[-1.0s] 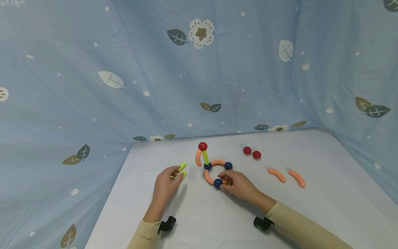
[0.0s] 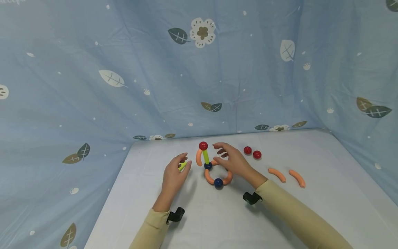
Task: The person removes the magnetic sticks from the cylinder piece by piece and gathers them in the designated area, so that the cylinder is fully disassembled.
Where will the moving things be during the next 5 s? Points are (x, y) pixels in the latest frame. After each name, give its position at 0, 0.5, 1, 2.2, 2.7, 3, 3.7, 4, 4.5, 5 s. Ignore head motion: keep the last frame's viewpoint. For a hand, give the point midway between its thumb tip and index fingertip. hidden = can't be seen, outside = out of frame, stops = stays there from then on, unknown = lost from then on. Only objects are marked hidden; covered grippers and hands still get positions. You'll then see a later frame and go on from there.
orange curved stick: (198, 158) (198, 158) (198, 159) (197, 159) (193, 158) (185, 162) (163, 174) (161, 178) (160, 179) (159, 181)
left hand: (188, 159) (191, 156) (193, 157) (197, 159) (194, 158) (185, 162) (161, 173) stops
right hand: (212, 153) (203, 147) (203, 148) (203, 154) stops

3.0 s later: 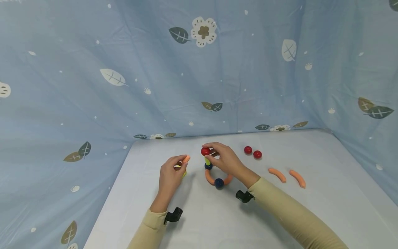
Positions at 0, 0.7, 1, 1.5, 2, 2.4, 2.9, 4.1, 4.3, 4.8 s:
orange curved stick: (185, 161) (163, 173) (162, 177) (161, 178) stops
red ball: (205, 151) (205, 151) (205, 151) (205, 152) (205, 151) (204, 151) (205, 151) (206, 149) (208, 149) (223, 148)
left hand: (185, 161) (162, 172) (160, 175) (161, 176) (160, 174) (171, 168) (189, 165) (207, 157) stops
right hand: (203, 153) (203, 154) (203, 153) (203, 153) (203, 153) (202, 153) (202, 152) (204, 151) (206, 152) (222, 150)

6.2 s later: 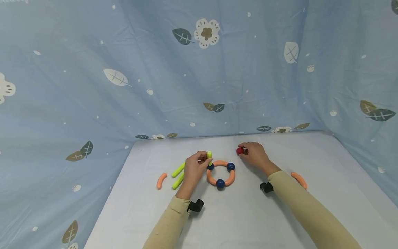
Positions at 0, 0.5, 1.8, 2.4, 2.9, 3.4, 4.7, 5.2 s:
lime green straight stick: (210, 157) (210, 157) (210, 160) (214, 164) (214, 164) (213, 164) (203, 163) (186, 160)
dark blue ball: (211, 167) (211, 167) (211, 169) (214, 174) stops
dark blue ball: (220, 184) (220, 184) (223, 186) (232, 189) stops
orange curved stick: (210, 178) (210, 178) (212, 181) (219, 187) stops
left hand: (210, 158) (210, 158) (210, 160) (213, 164) (214, 168) (213, 169) (202, 167) (184, 166)
right hand: (239, 151) (239, 151) (222, 166) (216, 174) stops

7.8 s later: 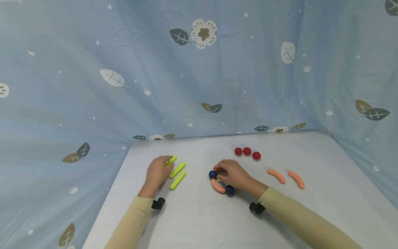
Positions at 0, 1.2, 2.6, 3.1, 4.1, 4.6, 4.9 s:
dark blue ball: hidden (233, 169) (234, 169) (233, 167) (226, 163) (221, 163) (220, 164)
dark blue ball: (229, 190) (229, 189) (230, 190) (234, 188) (237, 181) stops
orange curved stick: (217, 187) (217, 187) (218, 188) (218, 187) (221, 188) (224, 190) (225, 190)
orange curved stick: hidden (222, 168) (222, 167) (222, 167) (217, 167) (214, 169) (212, 170)
orange curved stick: hidden hidden (237, 177) (239, 175) (235, 168) (231, 167) (230, 166)
left hand: (171, 162) (212, 186) (216, 180) (217, 180) (217, 182) (216, 184) (216, 186)
right hand: (214, 176) (227, 188) (229, 192) (234, 190) (235, 183) (236, 180) (236, 179)

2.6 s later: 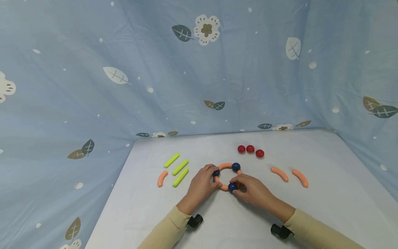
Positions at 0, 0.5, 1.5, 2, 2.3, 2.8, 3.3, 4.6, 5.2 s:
dark blue ball: (216, 173) (217, 173) (216, 176) (216, 178) stops
dark blue ball: (236, 167) (235, 165) (229, 161) (224, 161) stops
dark blue ball: (233, 187) (237, 186) (239, 179) (240, 177) stops
orange curved stick: (221, 185) (221, 185) (224, 186) (227, 187) (227, 188) (228, 188) (228, 188) (227, 189) (238, 192)
orange curved stick: (225, 165) (225, 164) (219, 165) (217, 167) stops
orange curved stick: (240, 175) (241, 173) (237, 166) (234, 165) stops
right hand: (231, 190) (236, 188) (237, 181) (239, 178) (239, 177) (239, 176) (234, 183) (223, 191) (234, 192)

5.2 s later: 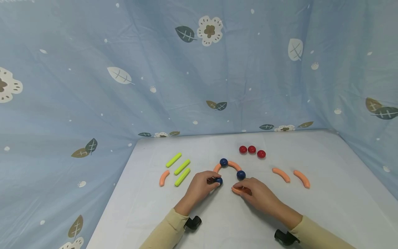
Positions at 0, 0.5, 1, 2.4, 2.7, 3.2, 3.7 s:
orange curved stick: (239, 192) (265, 186) (276, 186) hidden (283, 187) stops
right hand: (236, 192) (262, 187) (276, 187) (256, 182) (246, 180) (241, 176) (239, 173)

